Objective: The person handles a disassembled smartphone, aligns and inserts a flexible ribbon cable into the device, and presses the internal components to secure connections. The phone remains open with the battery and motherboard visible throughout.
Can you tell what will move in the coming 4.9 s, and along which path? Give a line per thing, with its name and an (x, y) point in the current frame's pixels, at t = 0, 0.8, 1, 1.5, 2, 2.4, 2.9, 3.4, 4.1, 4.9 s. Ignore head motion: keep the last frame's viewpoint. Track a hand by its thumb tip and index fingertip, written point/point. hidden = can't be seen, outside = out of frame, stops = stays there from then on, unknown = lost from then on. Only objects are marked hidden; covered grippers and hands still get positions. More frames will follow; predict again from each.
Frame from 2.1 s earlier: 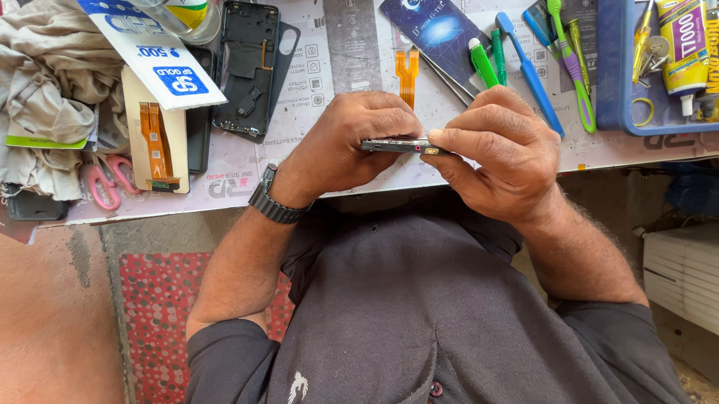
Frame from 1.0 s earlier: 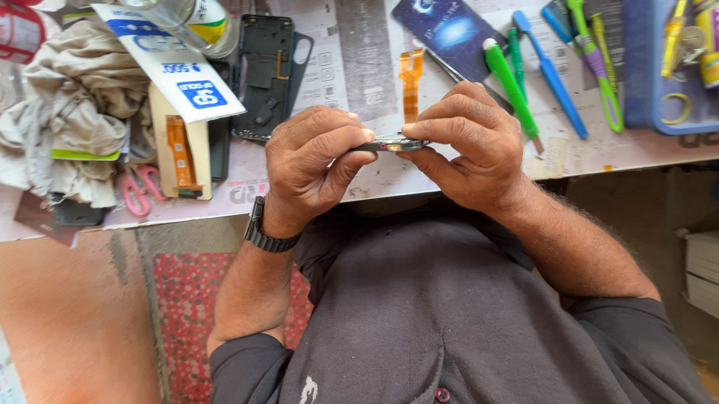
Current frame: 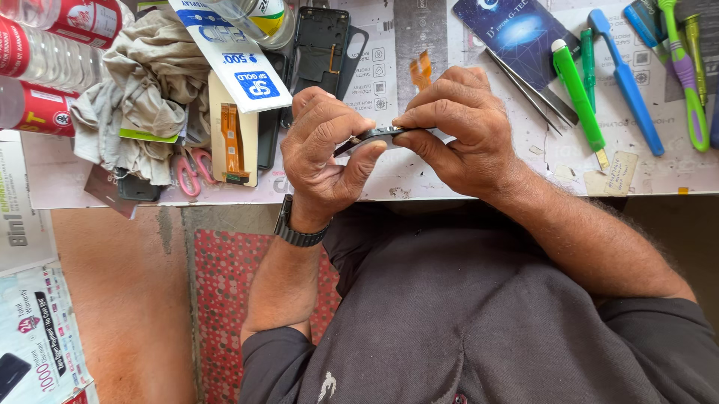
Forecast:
disassembled smartphone: (376, 138) (395, 127) (395, 126) (392, 125) (387, 121) (389, 105) (399, 102) (408, 110) (417, 153) (435, 174)
left hand: (388, 145)/(369, 126) (375, 122)/(359, 118) (376, 118)/(360, 117) (353, 119)/(341, 109) (341, 116)/(331, 106) (342, 66)/(340, 71) (321, 51)/(355, 62) (357, 87)/(355, 39) (372, 144)/(373, 127) (417, 191)/(418, 167)
right hand: (391, 145)/(400, 125) (414, 121)/(416, 107) (413, 118)/(414, 103) (441, 123)/(442, 108) (448, 125)/(445, 109) (419, 154)/(429, 96) (438, 159)/(425, 109) (457, 173)/(435, 117) (471, 200)/(443, 148) (440, 185)/(448, 163)

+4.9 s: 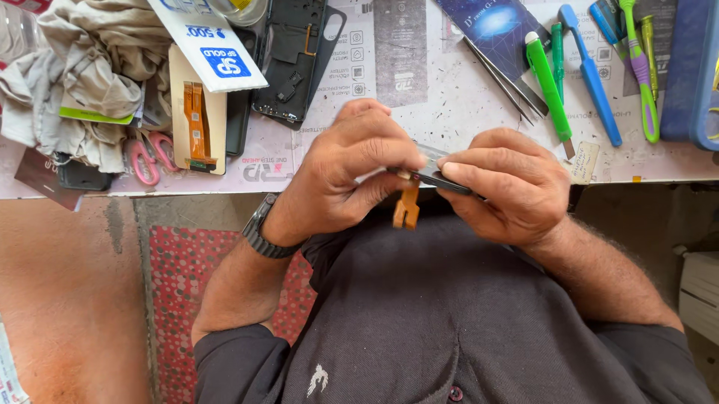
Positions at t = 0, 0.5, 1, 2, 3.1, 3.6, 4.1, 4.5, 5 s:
disassembled smartphone: (433, 171) (427, 174) (444, 89) (442, 86) (428, 72) stops
left hand: (413, 188)/(417, 163) (403, 198)/(410, 176) (431, 114)/(442, 75) (431, 90)/(433, 56) (418, 59)/(449, 48) (414, 59)/(439, 42) (421, 62)/(448, 49) (406, 53)/(445, 43) (402, 55)/(442, 47)
right hand: (434, 182)/(447, 160) (440, 187)/(449, 168) (477, 47)/(477, 47) (465, 128)/(458, 83) (455, 121)/(477, 75) (447, 122)/(449, 114) (446, 131)/(448, 121) (462, 117)/(473, 104) (445, 131)/(446, 121)

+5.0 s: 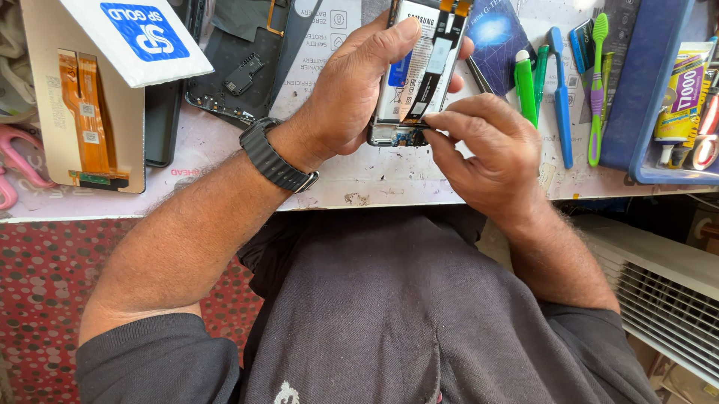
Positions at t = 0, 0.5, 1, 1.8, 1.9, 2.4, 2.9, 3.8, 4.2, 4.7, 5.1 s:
disassembled smartphone: (421, 56) (414, 50) (425, 48) (454, 28) (451, 29) (459, 27) (452, 25) (437, 28) (442, 23) (456, 23) (457, 24)
left hand: (404, 26)/(446, 27) (400, 18)/(437, 17) (411, 18)/(443, 0) (452, 85)/outside (451, 94)/outside (451, 103)/outside (432, 97)/outside (415, 94)/outside (411, 102)/outside (441, 102)/outside (445, 103)/outside
right hand: (430, 128)/(436, 118) (427, 123)/(433, 111) (404, 143)/(449, 81) (442, 144)/(498, 59) (441, 145)/(502, 61) (451, 143)/(494, 64) (440, 144)/(489, 65) (442, 133)/(497, 72) (447, 136)/(516, 78) (458, 137)/(526, 80) (458, 141)/(533, 85)

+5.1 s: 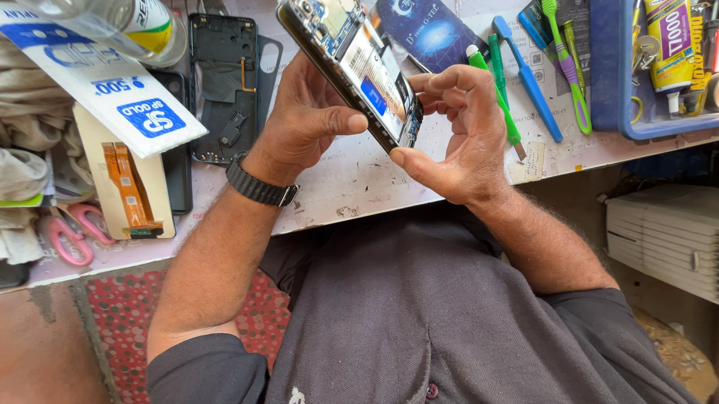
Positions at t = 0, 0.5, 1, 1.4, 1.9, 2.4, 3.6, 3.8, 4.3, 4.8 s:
disassembled smartphone: (357, 62) (356, 67) (371, 71) (376, 75) (380, 69) (384, 74) (384, 83) (388, 81) (389, 111) (426, 146)
left hand: (363, 126)/(359, 40) (352, 117)/(348, 8) (375, 121)/outside (374, 117)/outside (372, 112)/outside (374, 112)/(315, 0) (374, 106)/(317, 8) (378, 106)/(320, 0) (388, 161)/(353, 55) (419, 188)/(433, 137)
right hand: (400, 149)/(441, 86) (401, 155)/(442, 95) (408, 164)/(446, 99) (414, 165)/(452, 104) (419, 160)/(459, 110) (421, 161)/(459, 116) (425, 154)/(459, 116) (425, 157)/(460, 114) (413, 187)/(424, 79) (416, 198)/(435, 138)

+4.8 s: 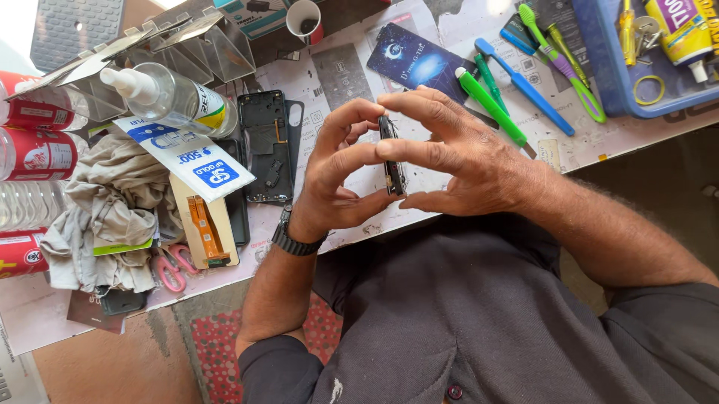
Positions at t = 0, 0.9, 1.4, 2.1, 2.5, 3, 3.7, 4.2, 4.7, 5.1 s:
disassembled smartphone: (392, 157) (399, 158) (399, 164) (397, 160) (383, 153) (387, 138) (333, 135) (339, 133) (346, 134) (350, 131)
left hand: (402, 193)/(385, 149) (400, 201)/(395, 167) (400, 207)/(396, 172) (404, 202)/(385, 147) (395, 191)/(355, 118) (404, 190)/(372, 112) (338, 188)/(341, 86) (344, 185)/(356, 99) (347, 182)/(356, 107) (346, 180)/(360, 112)
right hand: (407, 203)/(381, 148) (403, 198)/(392, 151) (402, 204)/(392, 154) (398, 193)/(396, 141) (392, 190)/(403, 120) (394, 173)/(405, 101) (421, 161)/(420, 142) (410, 181)/(403, 166) (422, 184)/(401, 165) (413, 186)/(405, 170)

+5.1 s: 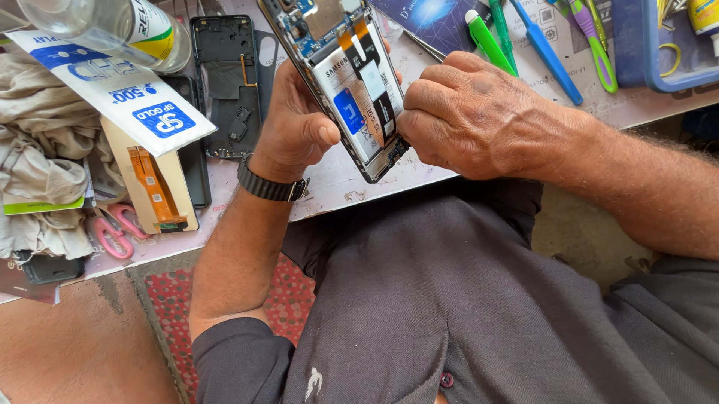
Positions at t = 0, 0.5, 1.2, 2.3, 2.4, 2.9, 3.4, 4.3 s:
disassembled smartphone: (339, 73) (340, 77) (330, 80) (338, 86) (338, 87) (334, 89) (329, 87) (349, 49)
left hand: (334, 139)/(353, 47) (331, 139)/(348, 55) (325, 143)/(348, 30) (326, 147)/(354, 40) (326, 147)/(354, 40) (318, 151)/(360, 33) (320, 149)/(356, 36) (384, 113)/(348, 64)
right hand: (414, 148)/(406, 128) (413, 154)/(401, 131) (432, 144)/(411, 131) (410, 135)/(388, 133) (411, 136)/(387, 133) (410, 140)/(378, 132) (411, 142)/(389, 134) (401, 112)/(389, 103)

